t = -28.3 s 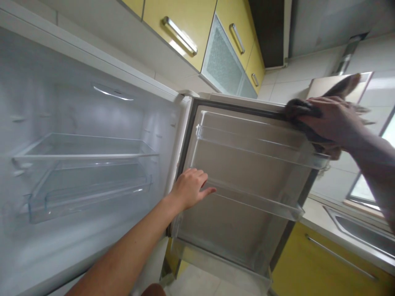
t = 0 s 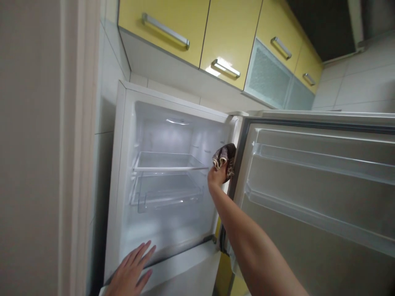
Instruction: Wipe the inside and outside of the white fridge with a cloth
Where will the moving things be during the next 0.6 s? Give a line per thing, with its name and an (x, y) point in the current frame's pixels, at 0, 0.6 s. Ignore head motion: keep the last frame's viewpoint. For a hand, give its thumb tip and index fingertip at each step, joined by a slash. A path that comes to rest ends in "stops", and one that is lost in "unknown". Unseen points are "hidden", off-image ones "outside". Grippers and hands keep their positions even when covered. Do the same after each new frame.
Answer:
gray-brown patterned cloth: (225, 159) (231, 131)
right hand: (215, 163)/(224, 156) (221, 128)/(230, 123)

